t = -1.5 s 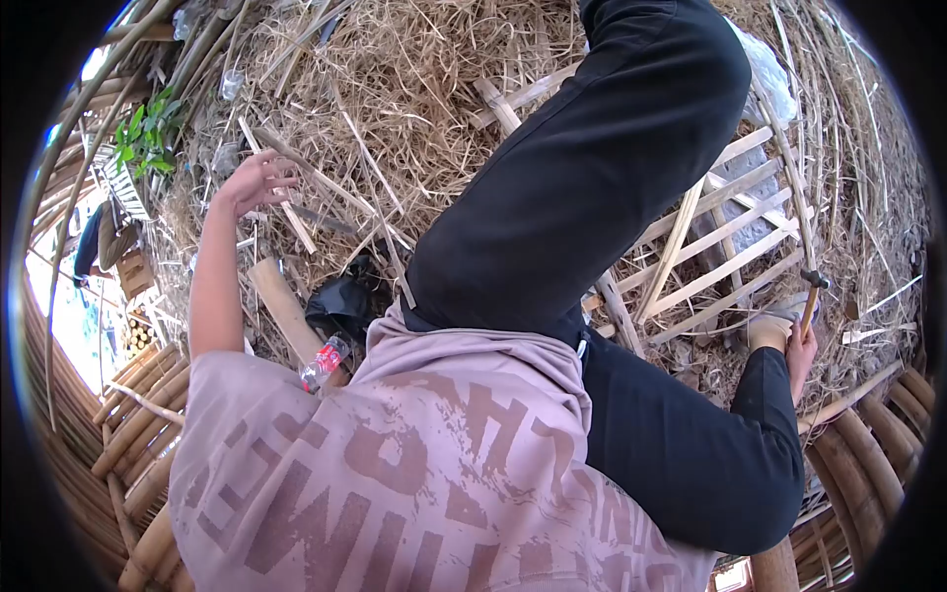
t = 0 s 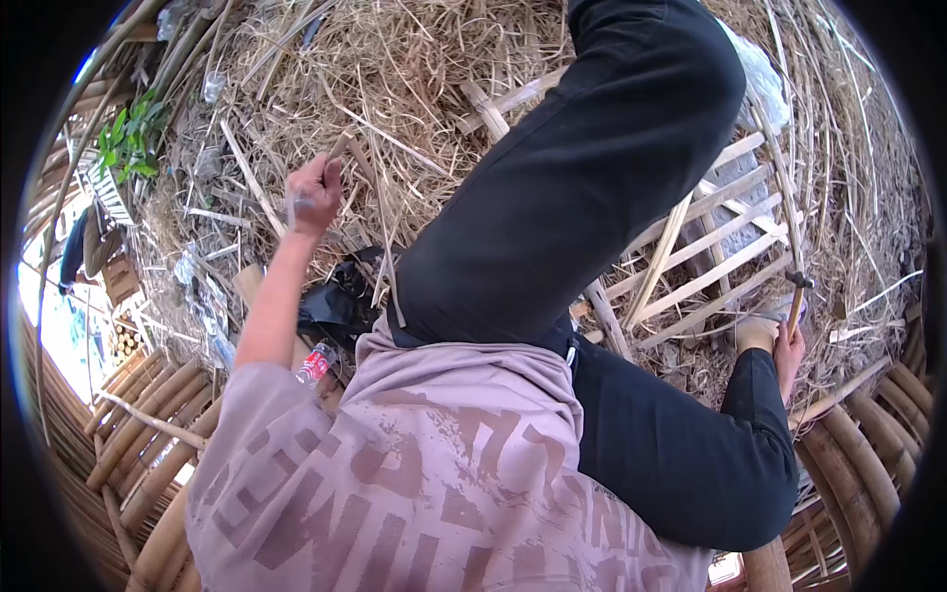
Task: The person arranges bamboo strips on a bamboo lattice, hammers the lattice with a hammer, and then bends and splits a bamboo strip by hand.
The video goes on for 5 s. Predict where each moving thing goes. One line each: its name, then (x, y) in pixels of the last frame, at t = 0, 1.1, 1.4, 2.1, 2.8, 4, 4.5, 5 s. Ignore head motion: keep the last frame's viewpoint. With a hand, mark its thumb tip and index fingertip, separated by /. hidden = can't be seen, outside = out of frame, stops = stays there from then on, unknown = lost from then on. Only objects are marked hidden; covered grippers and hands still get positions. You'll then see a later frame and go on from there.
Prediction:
flat bamboo strip with pointed end: (334, 154) (275, 81) (379, 54) (327, 286) (352, 227) (358, 215) (363, 216) (367, 213)
left hand: (336, 156)/(333, 168) (333, 113)/(306, 105) (403, 93)/(373, 74) (324, 197)/(314, 240) (355, 241)/(318, 242) (337, 182)/(347, 195) (343, 194)/(367, 212) (353, 192)/(369, 209)

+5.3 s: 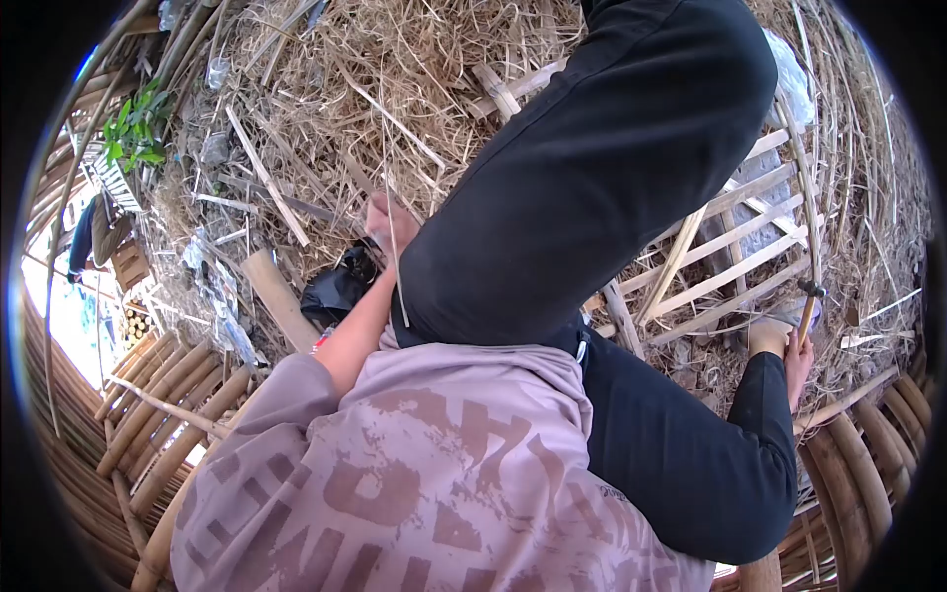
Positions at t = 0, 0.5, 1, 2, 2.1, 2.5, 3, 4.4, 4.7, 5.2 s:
flat bamboo strip with pointed end: (385, 210) (380, 196) (286, 240) (358, 206) (495, 268) (414, 214) (457, 228) (500, 315) (478, 336) (501, 343)
small wooden-handled hammer: (808, 314) (808, 315) (838, 329) (801, 325) stops
left hand: (373, 192)/(387, 206) (371, 178)/(383, 188) (303, 169)/(291, 177) (416, 218)/(434, 220) (423, 251)/(432, 232) (322, 197)/(324, 180) (357, 162)/(375, 169) (323, 215)/(332, 241) (334, 267)/(335, 290) (267, 217)/(288, 243)
right hand: (795, 331)/(792, 334) (797, 328)/(792, 332) (819, 332)/(816, 332) (417, 220)/(425, 179) (383, 228)/(392, 205) (393, 218)/(402, 208) (340, 189)/(362, 184) (373, 279)/(382, 273) (407, 323)/(414, 313) (461, 327)/(464, 320)

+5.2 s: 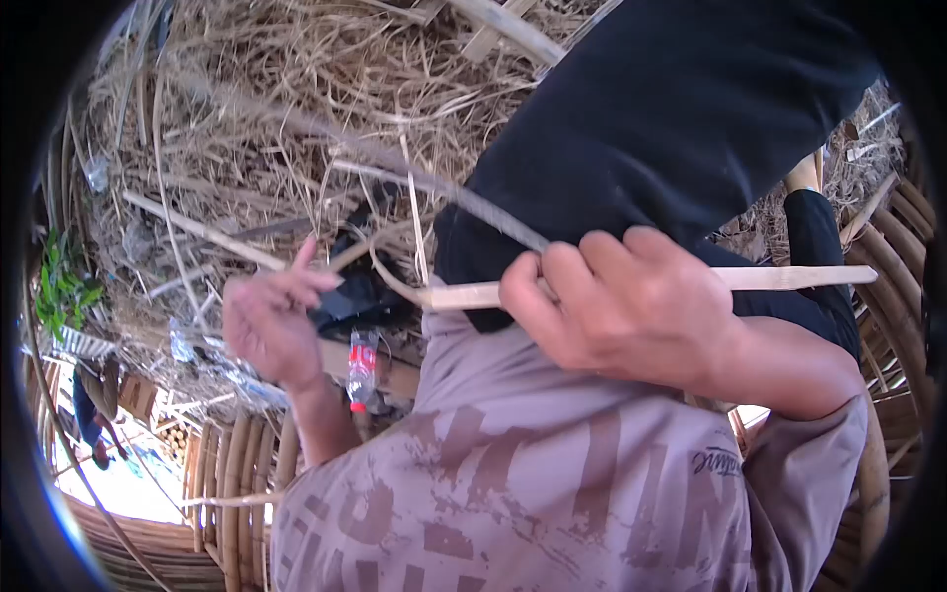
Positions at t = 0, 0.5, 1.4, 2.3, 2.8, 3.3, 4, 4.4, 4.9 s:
flat bamboo strip with pointed end: (636, 284) (669, 324) (630, 348) (627, 330) (592, 273) (586, 289) (587, 307) (601, 293) (692, 304)
left hand: (219, 284)/(266, 296) (228, 190)/(266, 234) (317, 163)/(320, 180) (343, 225)/(351, 204) (356, 200)/(344, 222) (372, 194)/(365, 209) (408, 207)/(402, 222) (439, 202)/(437, 212) (377, 203)/(380, 201)
right hand: (570, 284)/(573, 274) (676, 332)/(680, 313) (686, 385)/(687, 383) (544, 330)/(541, 314) (393, 298)/(432, 285) (463, 310)/(469, 306) (510, 348)/(537, 333) (555, 327)/(555, 319) (560, 344)/(589, 308)

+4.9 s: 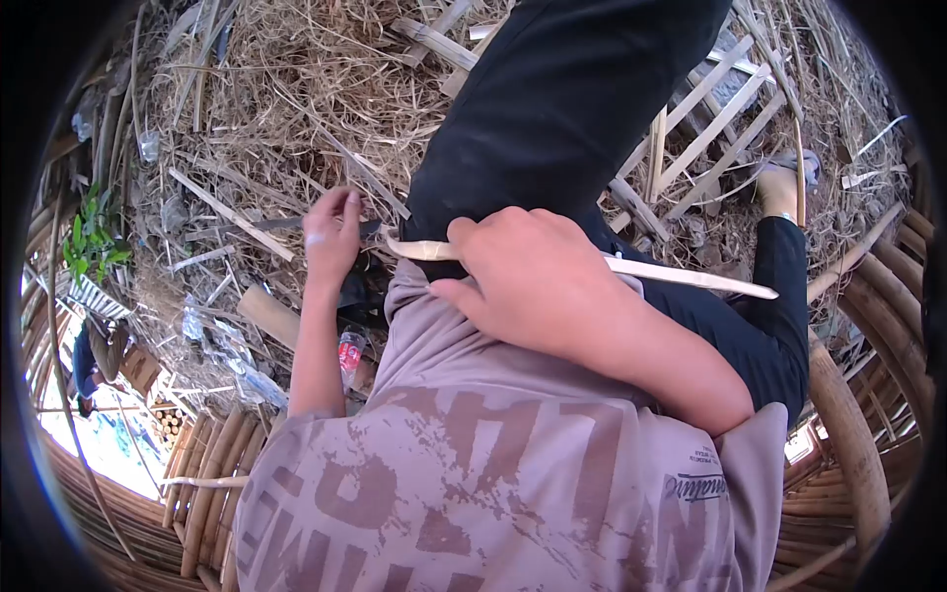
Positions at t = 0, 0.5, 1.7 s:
flat bamboo strip with pointed end: (580, 262) (538, 257) (431, 247)
left hand: (358, 196)/(364, 197) (397, 232)/(408, 235) (381, 232)/(412, 236)
right hand: (447, 281)/(478, 260) (466, 258)/(494, 252) (392, 243)/(417, 260)

